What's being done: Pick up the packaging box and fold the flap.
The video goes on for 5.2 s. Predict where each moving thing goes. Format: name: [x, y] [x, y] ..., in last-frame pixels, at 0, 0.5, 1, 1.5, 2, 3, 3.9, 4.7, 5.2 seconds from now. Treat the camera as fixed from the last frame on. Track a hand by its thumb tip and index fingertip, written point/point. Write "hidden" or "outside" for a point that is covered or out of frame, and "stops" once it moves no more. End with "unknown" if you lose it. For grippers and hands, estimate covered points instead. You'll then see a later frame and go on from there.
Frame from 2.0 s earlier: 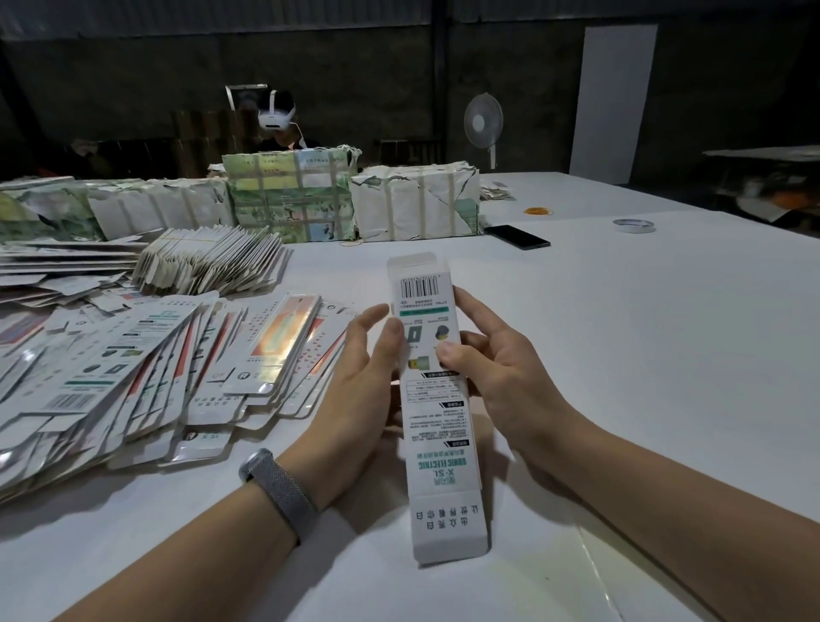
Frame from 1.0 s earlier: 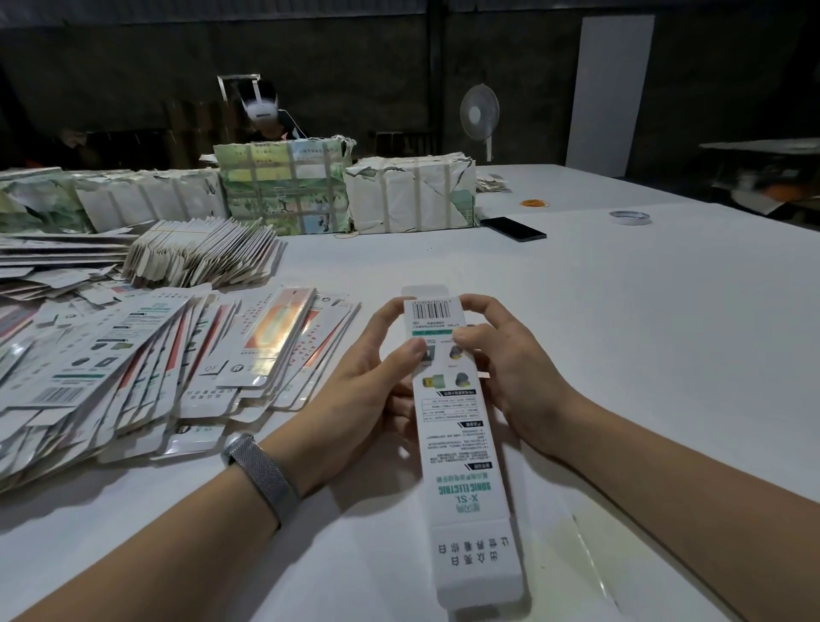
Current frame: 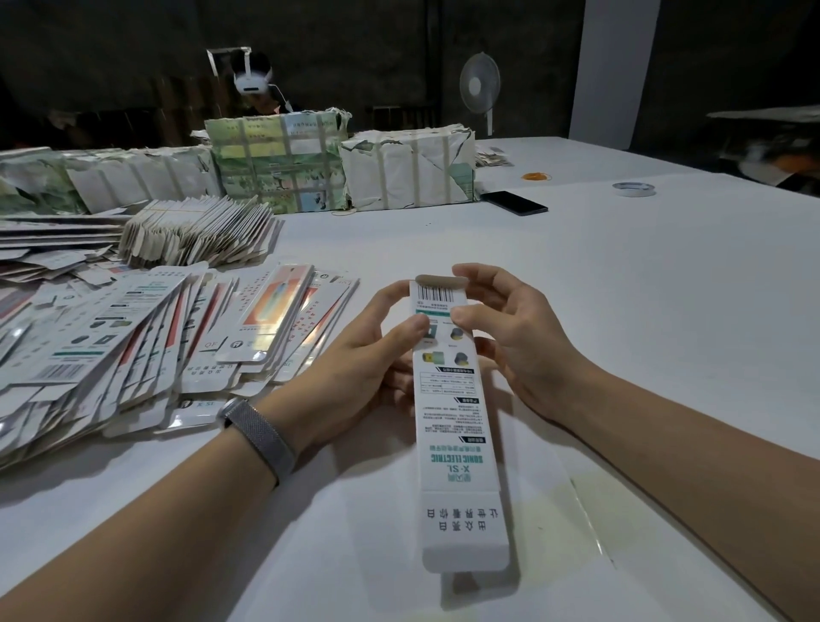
white toothbrush packaging box: [452, 413] [457, 414] [446, 429] [425, 433] [419, 433] [420, 441] [438, 419] [477, 340] outside
left hand: [429, 321]/[434, 293] [430, 321]/[423, 302] [437, 335]/[444, 305] [438, 337]/[454, 300] [439, 336]/[448, 290] [440, 341]/[447, 303] [429, 320]/[426, 294] [412, 290]/[390, 275] [408, 312]/[403, 270]
right hand: [455, 315]/[449, 273] [452, 309]/[439, 288] [453, 304]/[444, 307] [456, 307]/[447, 311] [457, 304]/[448, 309] [464, 304]/[450, 316] [446, 300]/[464, 304] [454, 339]/[448, 273] outside

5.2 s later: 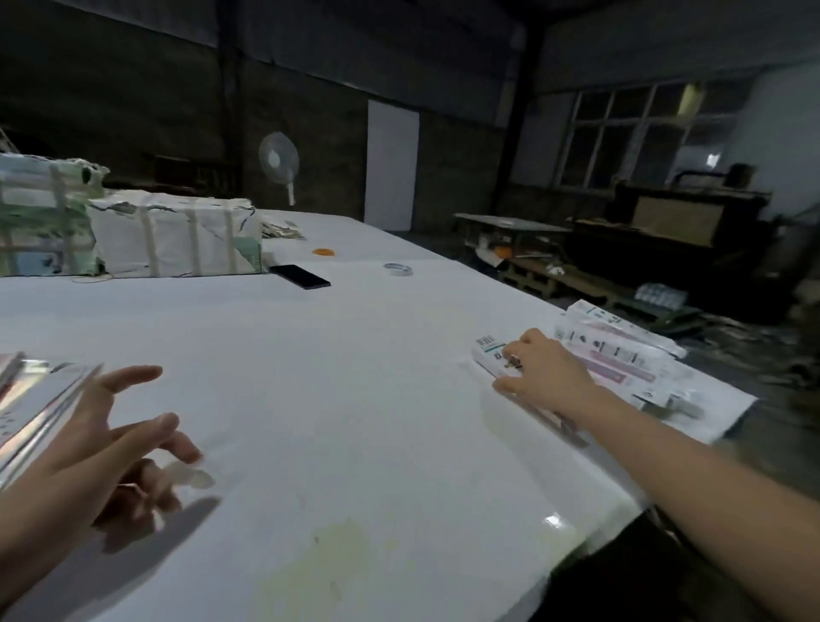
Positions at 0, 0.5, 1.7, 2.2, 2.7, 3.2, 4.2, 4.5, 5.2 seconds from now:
white toothbrush packaging box: [506, 365] [585, 376] hidden hidden hidden hidden hidden hidden hidden
white toothbrush packaging box: hidden hidden outside [224, 362] [173, 405] [142, 430] [188, 434] [171, 448] [157, 500]
left hand: [148, 404]/[144, 359] [168, 416]/[188, 394] [25, 433]/[28, 368] [139, 411]/[141, 353] [136, 375]/[203, 372] [123, 384]/[206, 391] [185, 409]/[196, 378] [170, 399]/[191, 391] [139, 390]/[158, 370]
right hand: [493, 382]/[501, 356] [436, 346]/[434, 338] [201, 424]/[180, 416] [227, 365]/[227, 352] [184, 385]/[169, 363] [169, 393]/[200, 329] [219, 362]/[203, 332] [212, 370]/[224, 330] [183, 414]/[179, 365]

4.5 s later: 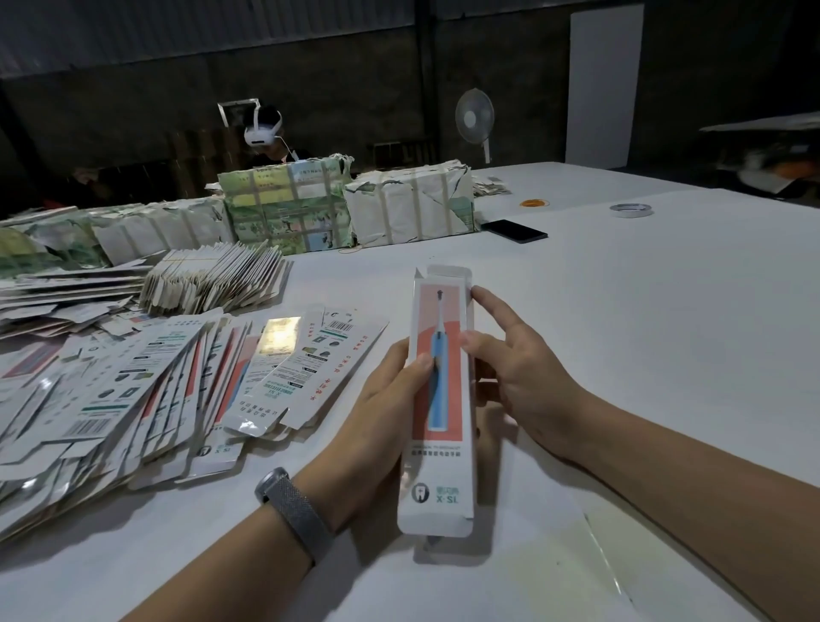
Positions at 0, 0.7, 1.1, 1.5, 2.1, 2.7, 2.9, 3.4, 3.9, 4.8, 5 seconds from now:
white toothbrush packaging box: [439, 395] [436, 442] [433, 456] [437, 457] [438, 475] [439, 483] [437, 482] [429, 483] [420, 473] [432, 435] [436, 430]
left hand: [428, 350]/[443, 343] [408, 339]/[416, 323] [426, 349]/[436, 335] [428, 351]/[418, 334] [450, 365]/[446, 350] [458, 375]/[458, 359] [462, 381]/[461, 361] [452, 378]/[459, 342] [438, 363]/[440, 340] [408, 336]/[383, 322] [401, 334]/[375, 317]
right hand: [460, 324]/[469, 285] [442, 364]/[434, 319] [456, 347]/[443, 341] [454, 341]/[462, 316] [458, 345]/[460, 351] [452, 350]/[452, 359] [456, 345]/[455, 360] [462, 341]/[457, 352] [461, 335]/[445, 344] [418, 364]/[425, 321] [390, 418]/[406, 336]

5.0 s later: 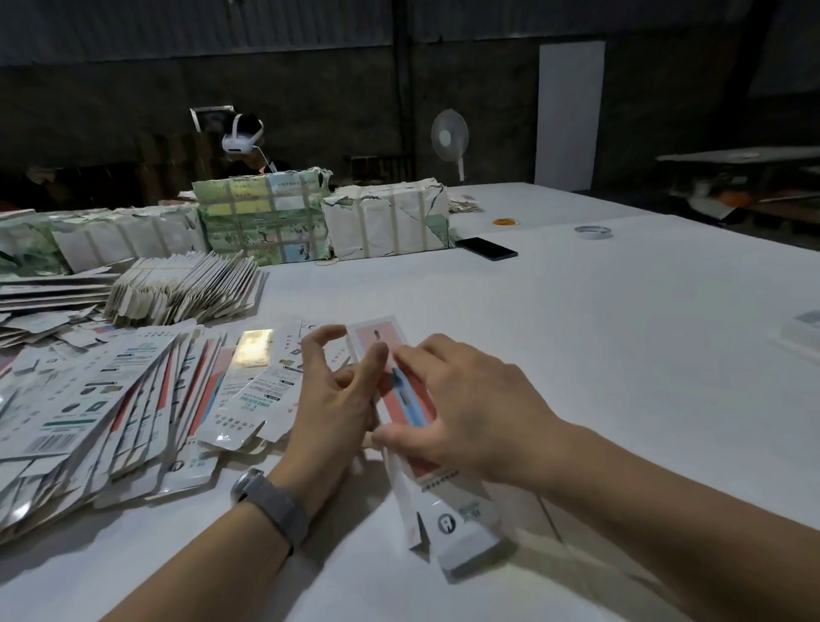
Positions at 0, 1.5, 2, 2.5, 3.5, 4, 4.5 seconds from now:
white toothbrush packaging box: [418, 436] outside hidden hidden hidden hidden hidden
white toothbrush packaging box: [269, 389] [297, 355] [309, 351] [441, 347] [425, 378] [417, 386] [407, 403]
left hand: [382, 346]/[355, 330] [364, 395]/[366, 361] [343, 371]/[350, 342] [441, 359]/[447, 318] [426, 360]/[414, 339] [394, 344]/[429, 336] [367, 334]/[418, 339]
right hand: [370, 427]/[386, 348] [425, 368]/[416, 356] [421, 381]/[409, 367] [432, 332]/[451, 291] [430, 351]/[398, 348] [416, 349]/[414, 295] [389, 390]/[393, 316]

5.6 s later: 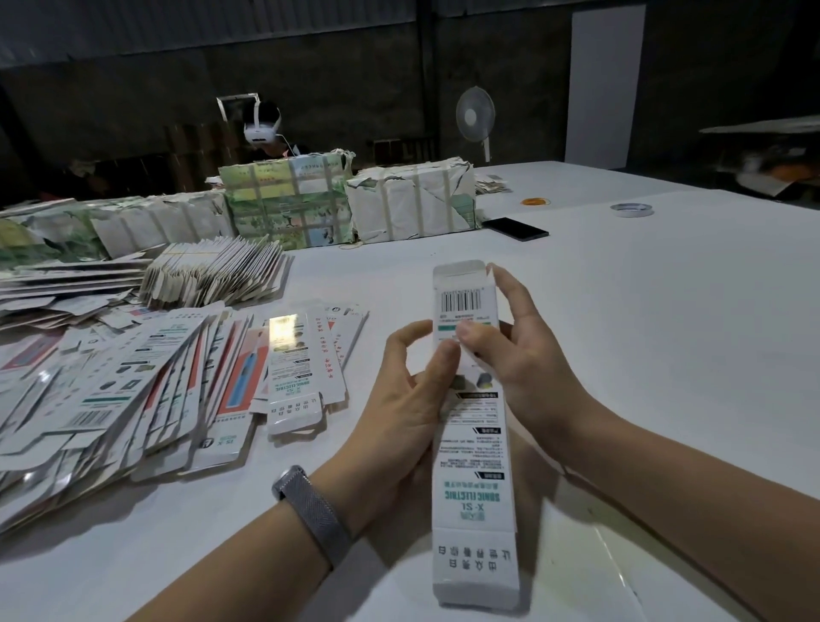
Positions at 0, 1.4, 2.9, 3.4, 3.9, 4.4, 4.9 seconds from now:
white toothbrush packaging box: [471, 423] [472, 459] [466, 481] [465, 481] [460, 474] [471, 465] [468, 464]
left hand: [459, 347]/[454, 325] [449, 350]/[433, 322] [463, 368]/[460, 352] [471, 373]/[462, 346] [459, 367]/[453, 340] [445, 355]/[428, 336] [445, 353]/[438, 330]
right hand: [464, 326]/[473, 266] [456, 341]/[457, 315] [462, 347]/[460, 354] [466, 339]/[462, 353] [472, 331]/[452, 346] [456, 343]/[470, 329] [468, 326]/[471, 328]

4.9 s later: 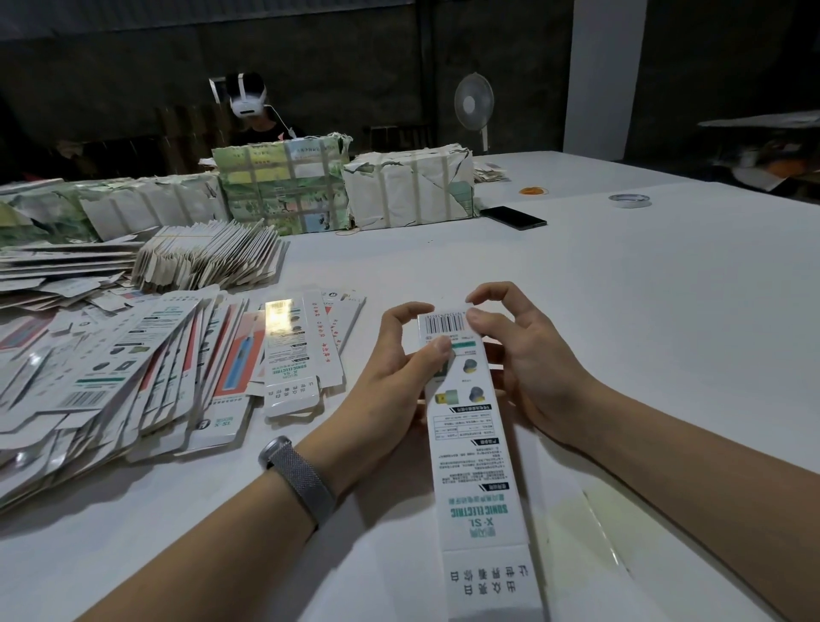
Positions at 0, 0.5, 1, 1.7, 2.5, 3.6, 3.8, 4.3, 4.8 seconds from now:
white toothbrush packaging box: [468, 444] [468, 448] [457, 449] [467, 454] [456, 443] outside outside hidden hidden
white toothbrush packaging box: [300, 351] [300, 351] [300, 351] [300, 351] [300, 351] hidden hidden [294, 340] [340, 343]
left hand: [444, 336]/[437, 313] [436, 333]/[446, 310] [434, 331]/[446, 316] [449, 335]/[441, 300] [424, 323]/[429, 319] [404, 390]/[395, 358] [413, 397]/[412, 356] [360, 355]/[337, 329] [344, 328]/[349, 305]
right hand: [467, 311]/[471, 311] [460, 310]/[471, 317] [463, 309]/[476, 319] [474, 315]/[466, 326] [454, 310]/[447, 313] outside outside [423, 347]/[412, 326] [431, 353]/[413, 332]

